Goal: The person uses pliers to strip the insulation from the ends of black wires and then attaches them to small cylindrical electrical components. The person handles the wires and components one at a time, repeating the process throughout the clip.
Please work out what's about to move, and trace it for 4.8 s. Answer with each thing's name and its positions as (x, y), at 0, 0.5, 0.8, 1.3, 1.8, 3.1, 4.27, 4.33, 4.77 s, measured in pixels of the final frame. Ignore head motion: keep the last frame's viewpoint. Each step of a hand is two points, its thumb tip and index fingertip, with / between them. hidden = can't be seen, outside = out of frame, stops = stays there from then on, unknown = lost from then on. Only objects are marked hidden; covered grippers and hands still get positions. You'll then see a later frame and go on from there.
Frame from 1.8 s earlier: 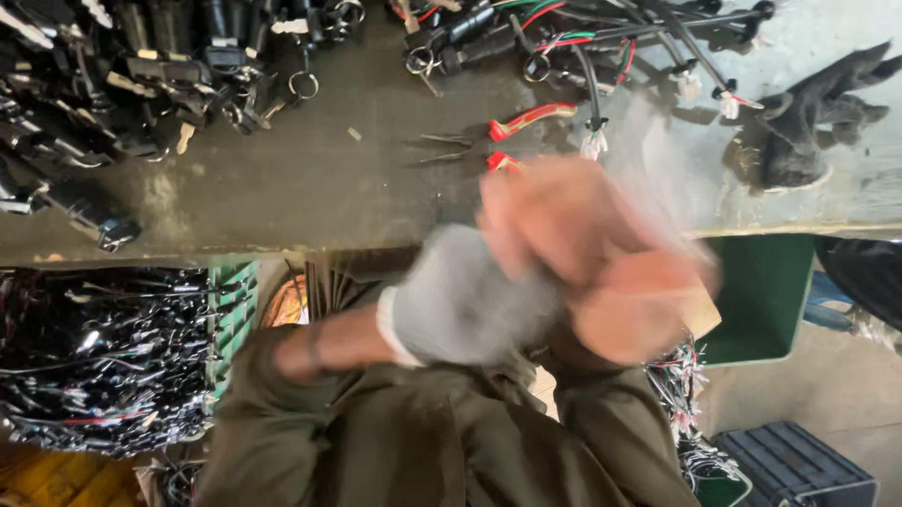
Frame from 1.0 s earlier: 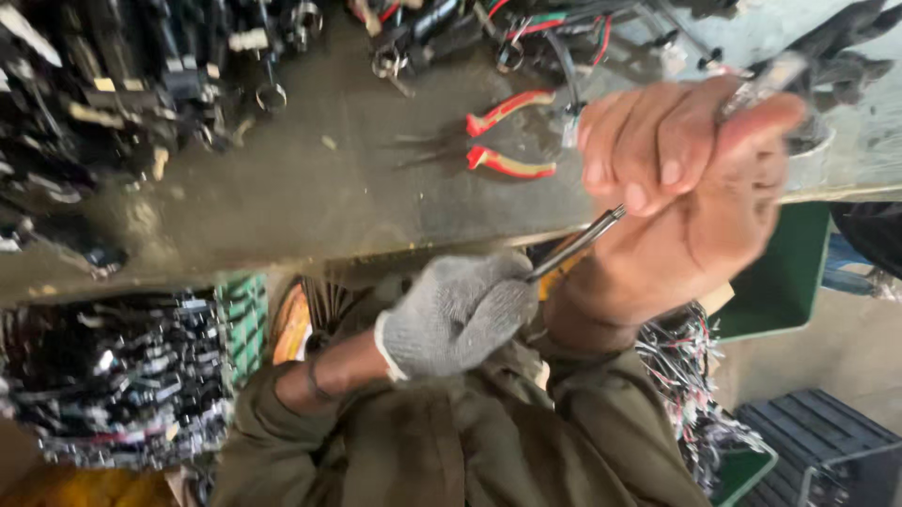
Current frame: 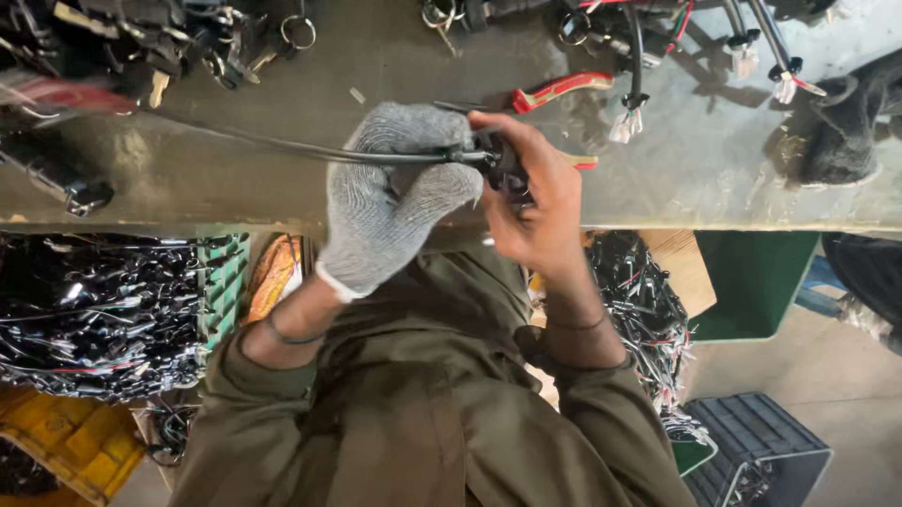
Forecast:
red and yellow needle-nose pliers: (533, 107) (533, 107) (533, 107) (533, 107) (533, 107) (533, 173) (521, 197) (519, 187) (511, 125)
black ignition switch with sleeved cable: (472, 156) (490, 171) (491, 186) (489, 188) (483, 210) (492, 180) (476, 207) (484, 226) (380, 119)
left hand: (479, 175)/(459, 127) (497, 193)/(476, 156) (497, 202)/(488, 152) (479, 212)/(497, 164) (490, 243)/(503, 214) (469, 234)/(496, 129) (476, 239)/(497, 147) (483, 264)/(509, 174) (419, 144)/(393, 89)
right hand: (490, 177)/(490, 121) (504, 184)/(505, 139) (495, 197)/(501, 152) (496, 190)/(472, 172) (484, 235)/(458, 178) (469, 142)/(527, 143) (466, 168)/(498, 149) (469, 181)/(499, 157) (477, 148)/(523, 98)

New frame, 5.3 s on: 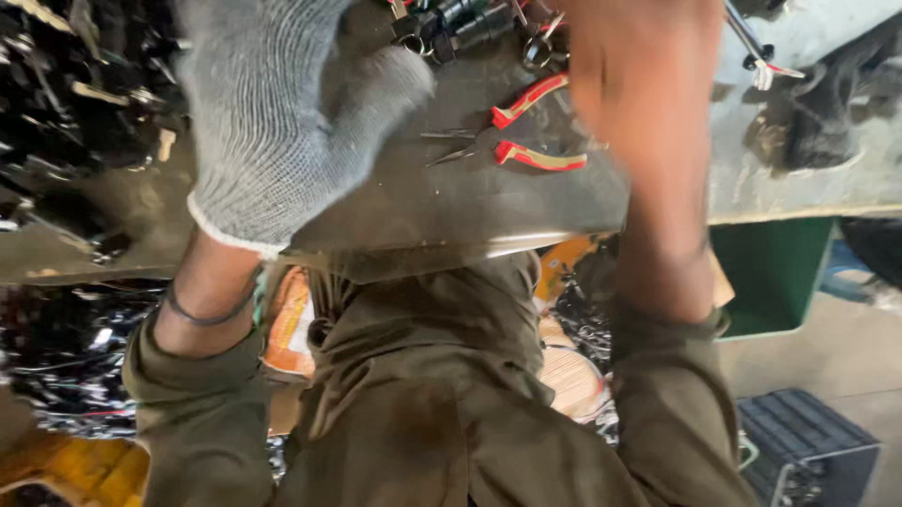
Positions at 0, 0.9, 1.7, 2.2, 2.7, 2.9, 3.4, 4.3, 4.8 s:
black ignition switch with sleeved cable: hidden (499, 198) (605, 336) (475, 158) (483, 167) (497, 176) (489, 175) (485, 226) (492, 160)
left hand: (421, 88)/outside (468, 175)/(484, 122) (570, 364)/(577, 345) (443, 194)/(473, 149) (466, 203)/(456, 166) (497, 197)/(486, 155) (486, 188)/(476, 142) (476, 276)/(487, 240) (480, 197)/(484, 122)
right hand: (584, 26)/(570, 27) (572, 254)/(587, 256) (851, 325)/(831, 288) (507, 157)/(480, 128) (491, 198)/(499, 134) (502, 193)/(500, 147) (488, 198)/(496, 148) (498, 239)/(464, 198) (500, 173)/(504, 139)

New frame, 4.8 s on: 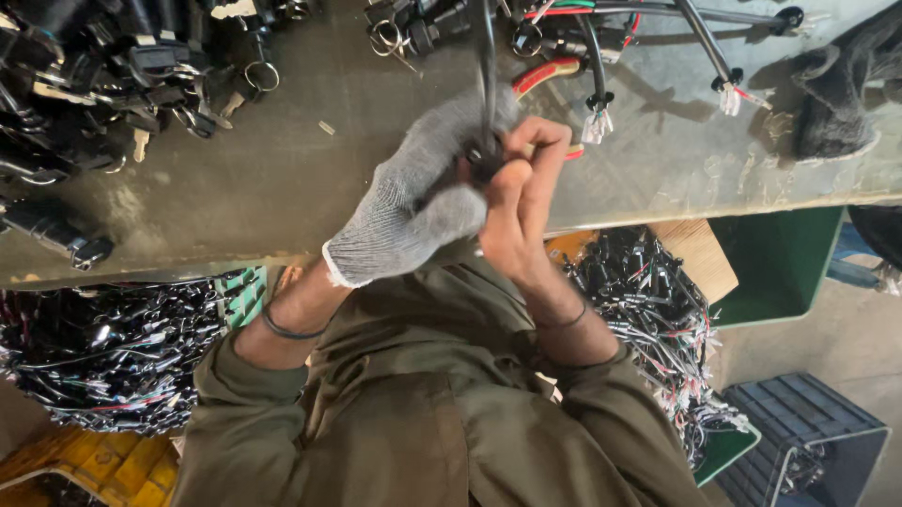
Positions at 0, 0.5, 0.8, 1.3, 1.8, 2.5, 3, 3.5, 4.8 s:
red and yellow needle-nose pliers: (533, 90) (521, 110) (508, 187) (498, 184) (494, 200) (481, 172) (470, 147) (479, 136) (479, 136)
black ignition switch with sleeved cable: (486, 155) (463, 178) (454, 197) (446, 220) (450, 195) (450, 231) (178, 119) hidden hidden
left hand: (472, 196)/(475, 116) (441, 191)/(463, 172) (427, 192)/(460, 149) (447, 267)/(441, 145) (446, 216)/(433, 150) (461, 276)/(473, 182) (336, 166)/(281, 109) (448, 79)/outside (327, 111)/(374, 70)
right hand: (495, 168)/(499, 132) (496, 150)/(532, 96) (484, 180)/(479, 145) (448, 172)/(487, 139) (486, 191)/(499, 163) (421, 185)/(470, 166) (444, 183)/(481, 110) unknown

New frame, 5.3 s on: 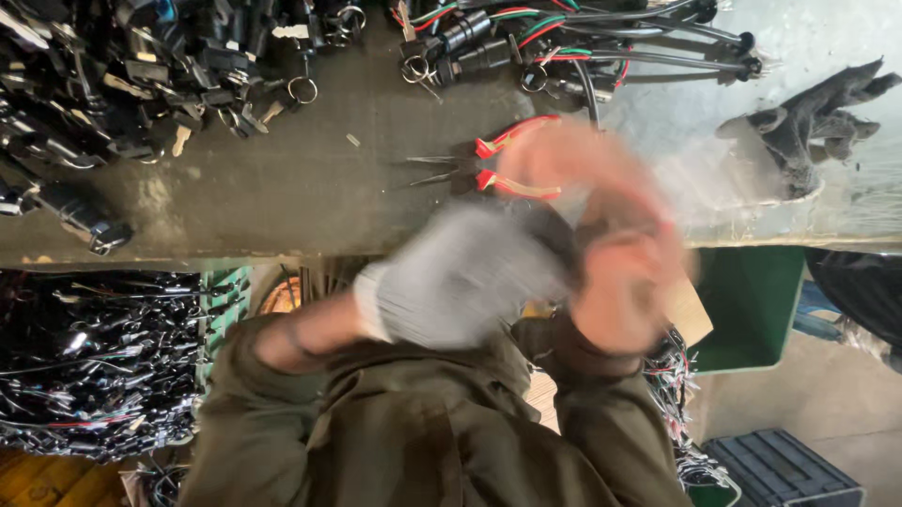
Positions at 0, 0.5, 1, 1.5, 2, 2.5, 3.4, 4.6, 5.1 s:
red and yellow needle-nose pliers: (492, 162) (492, 162) (492, 162) (492, 162) (492, 162) (492, 162) (492, 162) (510, 205) (502, 219)
black ignition switch with sleeved cable: (561, 246) (528, 244) (501, 187) (498, 202) (491, 196) (498, 197) (458, 169) (466, 226) (473, 204)
left hand: (510, 277)/(528, 264) (516, 257)/(521, 234) (487, 205)/(479, 163) (479, 225)/(470, 191) (483, 203)/(472, 168) (488, 214)/(497, 139) (450, 184)/(462, 140) (483, 255)/(476, 151) (447, 225)/(460, 167)
right hand: (618, 234)/(600, 215) (879, 225)/(832, 216) (516, 209)/(506, 169) (502, 210)/(505, 174) (488, 216)/(493, 173) (498, 212)/(472, 202) (466, 211)/(485, 153) (467, 206)/(494, 177) (482, 224)/(495, 189)

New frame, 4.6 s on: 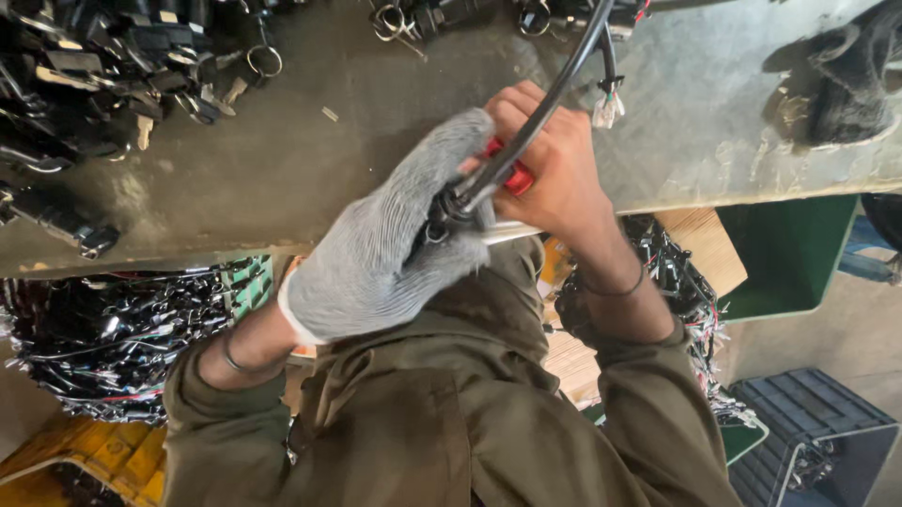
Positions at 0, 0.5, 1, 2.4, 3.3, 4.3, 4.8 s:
red and yellow needle-nose pliers: (509, 172) (503, 188) (493, 186) (522, 107) stops
black ignition switch with sleeved cable: (454, 206) (468, 172) (456, 190) hidden hidden hidden hidden
black ignition switch with sleeved cable: hidden hidden hidden hidden (513, 182) (568, 264) (455, 152)
black ignition switch with key ring and cable: (458, 8) (458, 8) (458, 8) hidden outside (410, 49) (410, 49)
left hand: (477, 236)/(459, 115) (443, 196)/(446, 133) (462, 233)/(453, 138) (495, 11)/outside (447, 143)/(476, 116) (533, 295)/(535, 280) (440, 158)/(433, 96)
right hand: (467, 169)/(495, 135) (485, 189)/(496, 149) (460, 179)/(486, 153) outside (531, 251)/(500, 226) outside (466, 192)/(468, 146)

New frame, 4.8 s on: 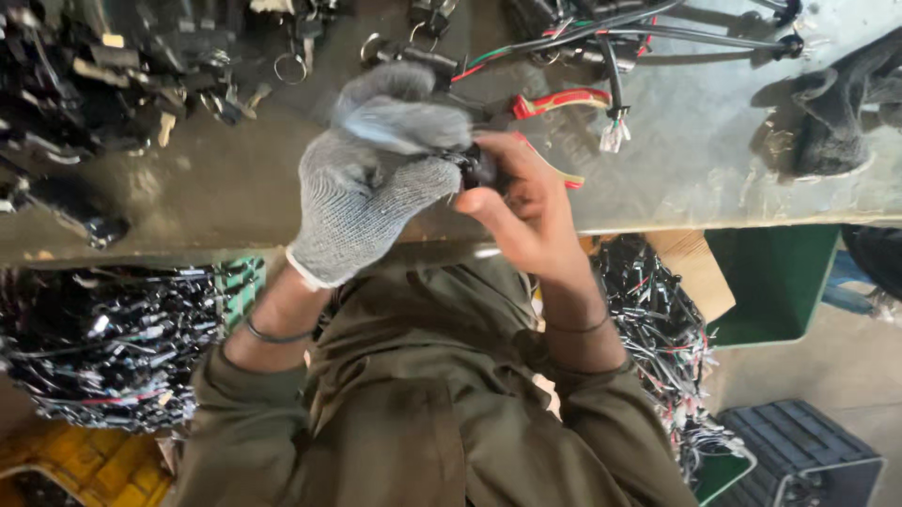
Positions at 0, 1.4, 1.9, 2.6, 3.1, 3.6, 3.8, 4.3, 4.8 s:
red and yellow needle-nose pliers: (533, 121) (533, 121) (533, 121) (533, 121) (623, 153) (517, 182) (516, 180) (508, 192) (501, 192)
black ignition switch with sleeved cable: (469, 165) (486, 176) (486, 198) (466, 135) (489, 176) (471, 194) (469, 210) (463, 188) (471, 181)
left hand: (461, 168)/(457, 109) (482, 198)/(475, 149) (488, 237)/(511, 175) (452, 170)/(468, 113) (473, 191)/(489, 171) (454, 198)/(476, 146) (476, 251)/(475, 142) (469, 212)/(456, 136) (477, 218)/(467, 127)
right hand: (474, 206)/(478, 162) (495, 191)/(489, 151) (500, 212)/(475, 190) (485, 193)/(560, 105) (526, 171)/(532, 139) (465, 153)/(522, 156) (460, 178)/(509, 156) (495, 193)/(505, 160) (484, 194)/(493, 163)

